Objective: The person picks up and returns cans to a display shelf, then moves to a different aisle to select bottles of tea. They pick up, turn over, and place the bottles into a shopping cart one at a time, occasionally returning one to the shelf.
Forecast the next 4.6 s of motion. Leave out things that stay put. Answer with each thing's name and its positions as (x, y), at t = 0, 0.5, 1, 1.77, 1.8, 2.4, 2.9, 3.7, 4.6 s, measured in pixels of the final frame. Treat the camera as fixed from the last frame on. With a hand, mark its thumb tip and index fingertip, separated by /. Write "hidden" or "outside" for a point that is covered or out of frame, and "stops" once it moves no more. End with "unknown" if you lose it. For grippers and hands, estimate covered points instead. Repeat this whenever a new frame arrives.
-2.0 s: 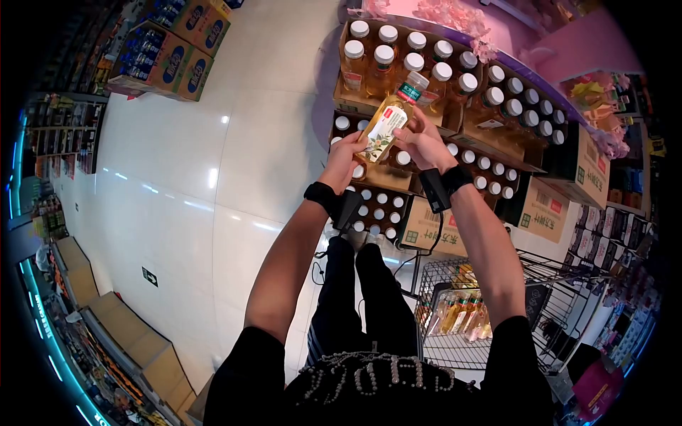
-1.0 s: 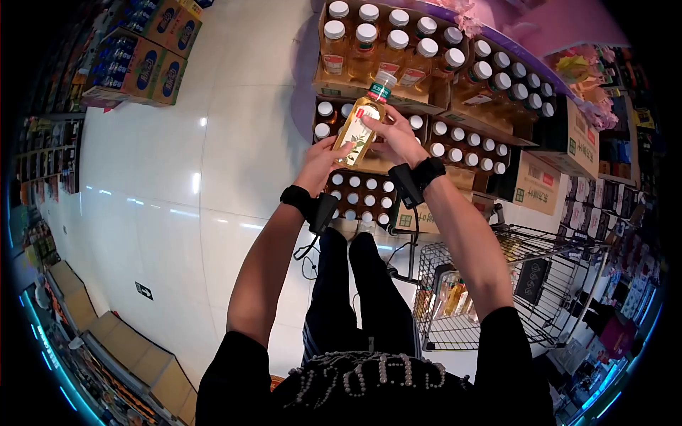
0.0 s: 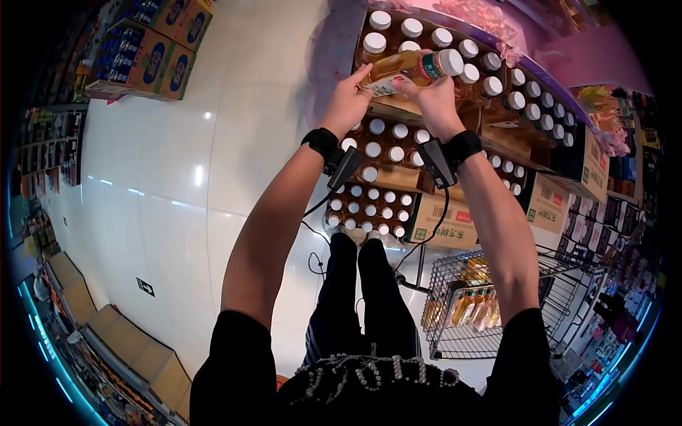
tea bottle with white floral label: (405, 72) (391, 85) (363, 84) stops
tea bottle with white floral label: hidden hidden hidden (470, 312) (470, 312) (470, 312) (474, 309) (482, 318) (423, 334)
left hand: (371, 88)/(369, 64) (369, 103)/(366, 78) (352, 115)/(352, 101) (477, 308)/(479, 309) (478, 312)/(481, 313) (464, 303)/(463, 301) (473, 300)/(468, 299) (481, 313)/(479, 303) (403, 343)/(418, 331)
right hand: (396, 80)/(409, 56) (374, 93)/(384, 67) (392, 117)/(394, 100) (491, 303)/(491, 301) (486, 307)/(486, 305) (451, 323)/(455, 320) (470, 316)/(482, 315) (484, 320)/(487, 313) (468, 326)/(443, 328)

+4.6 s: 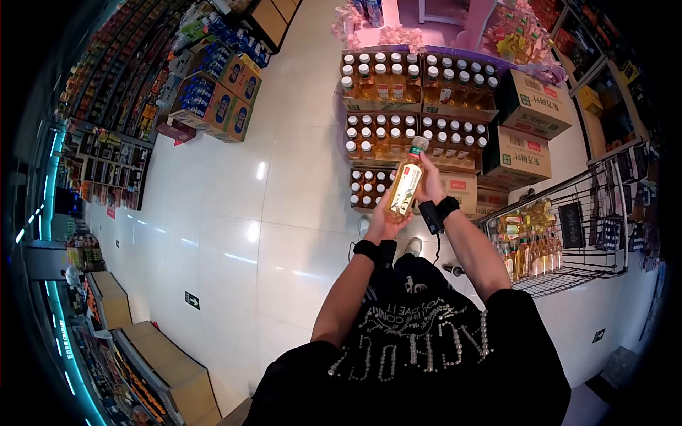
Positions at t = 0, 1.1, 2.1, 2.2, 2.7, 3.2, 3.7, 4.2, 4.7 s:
tea bottle with white floral label: (405, 185) (414, 170) (384, 138) (381, 119) (368, 78) (369, 86) stops
left hand: (389, 189)/(404, 191) (396, 177)/(414, 176) (366, 139)/(372, 142) (364, 125)/(367, 125) (362, 93)/(365, 89) (359, 106)/(362, 104) (416, 180)/(420, 181) (521, 234)/(521, 236) (528, 234)/(526, 235)
right hand: (422, 149)/(406, 156) (428, 134)/(409, 142) (383, 126)/(390, 123) (378, 110)/(386, 105) (359, 82)/(363, 71) (380, 104)/(378, 94) (475, 191)/(473, 188) (532, 257)/(531, 256) (541, 259)/(545, 263)

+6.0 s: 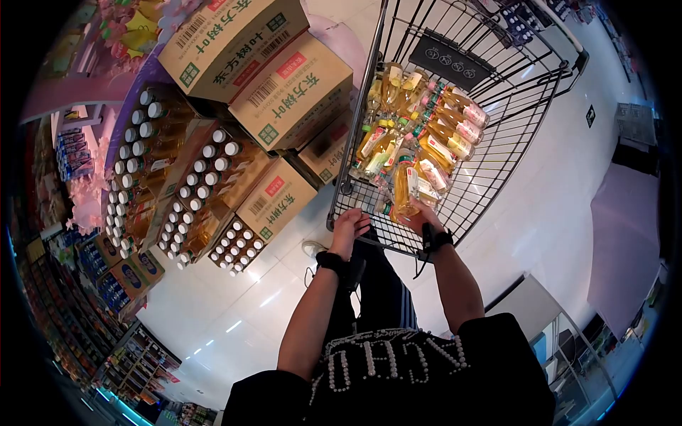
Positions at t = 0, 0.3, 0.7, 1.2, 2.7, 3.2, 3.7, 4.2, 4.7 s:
tea bottle with white floral label: (405, 186) (378, 204) (260, 272) (204, 325) (175, 285) (125, 228) (136, 230) stops
left hand: (356, 213)/(361, 208) (352, 220)/(356, 212) (232, 264)/(251, 255) (178, 322)/(189, 315) (169, 291)/(170, 277) (134, 245)/(129, 238) (151, 251)/(148, 243) (248, 282)/(250, 276) (324, 271)/(333, 262)
right hand: (414, 195)/(405, 190) (378, 229)/(376, 210) (283, 292)/(276, 264) (219, 332)/(213, 316) (178, 297)/(172, 283) (132, 245)/(123, 231) (144, 232)/(136, 223) (264, 264)/(263, 260) (376, 252)/(371, 247)

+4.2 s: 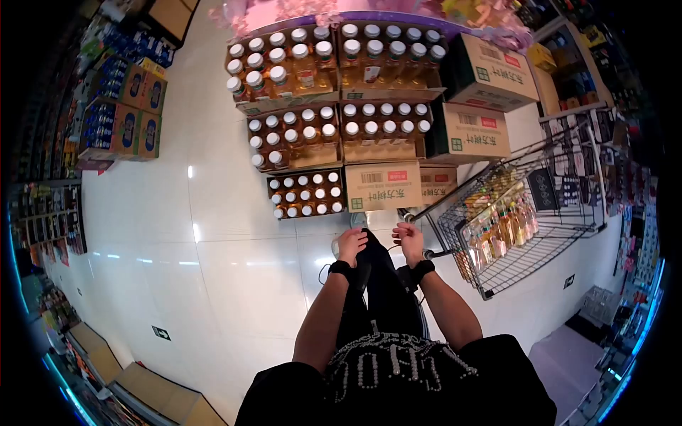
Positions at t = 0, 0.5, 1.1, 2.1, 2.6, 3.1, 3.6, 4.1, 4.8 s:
tea bottle with red-and-white label: (499, 243) (499, 243) (506, 231) (501, 226) (506, 231) (477, 225) (380, 248) (379, 245) (366, 218)
left hand: (359, 231)/(361, 226) (469, 254)/(471, 252) (488, 226)/(487, 227) (482, 222)/(481, 222) (486, 232)/(487, 231) (471, 225)/(468, 224) (357, 212)/(378, 217) (358, 207)/(384, 213) (360, 196)/(362, 194)
right hand: (401, 224)/(398, 221) (484, 263)/(482, 259) (508, 240)/(513, 240) (501, 232)/(503, 234) (507, 239)/(501, 242) (473, 251)/(478, 242) (408, 262)/(396, 257) (405, 259)/(387, 257) (389, 220)/(375, 219)

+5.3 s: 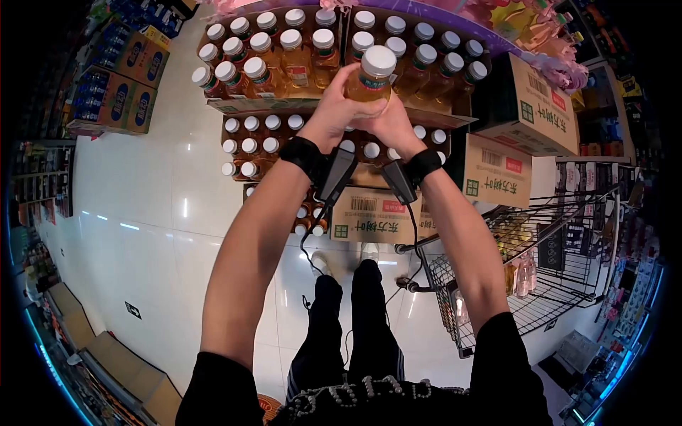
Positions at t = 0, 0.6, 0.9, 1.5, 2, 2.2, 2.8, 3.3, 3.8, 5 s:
left hand: (384, 103)/(368, 71) (375, 101)/(364, 63) (354, 99)/(343, 79) (414, 235)/(417, 228) (478, 301)/(479, 296) (471, 293)/(471, 290) (474, 290)/(469, 291) (472, 289)/(469, 291) (472, 289)/(470, 291) (471, 286)/(466, 281)
right hand: (352, 120)/(362, 85) (364, 93)/(373, 68) (368, 96)/(375, 78) (428, 246)/(430, 232) (483, 311)/(483, 307) (484, 310)/(483, 307) (484, 282)/(483, 281) (465, 298)/(473, 288) (455, 304)/(463, 294) (450, 305)/(455, 291)

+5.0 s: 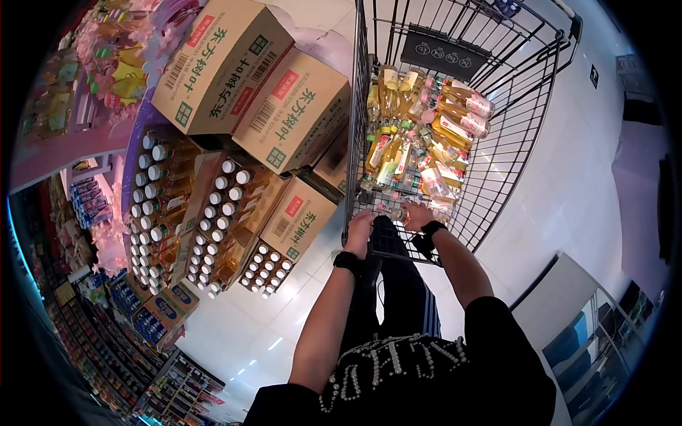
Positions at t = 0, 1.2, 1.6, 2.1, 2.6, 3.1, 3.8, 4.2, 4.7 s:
tea bottle with white floral label: (421, 221) (421, 221) (421, 221) (414, 226) (415, 226) (413, 228) (404, 222) (336, 248) (211, 343)
clear bottle with pink label: (396, 210) (414, 202) (412, 202) (412, 198) (411, 195) (404, 200) (388, 200) hidden hidden
left hand: (372, 214)/(372, 209) (384, 201)/(386, 199) (378, 205)/(380, 203) (400, 218)/(398, 219) (410, 216)/(407, 215) (414, 228)/(402, 226) (384, 228)/(371, 227) (275, 234)/(283, 235) (170, 327)/(180, 320)
right hand: (407, 225)/(402, 206) (443, 215)/(444, 204) (440, 213)/(440, 210) (415, 219)/(427, 201) (415, 212)/(423, 193) (411, 217)/(417, 201) (420, 198)/(413, 201) (374, 228)/(364, 224) (241, 341)/(234, 328)

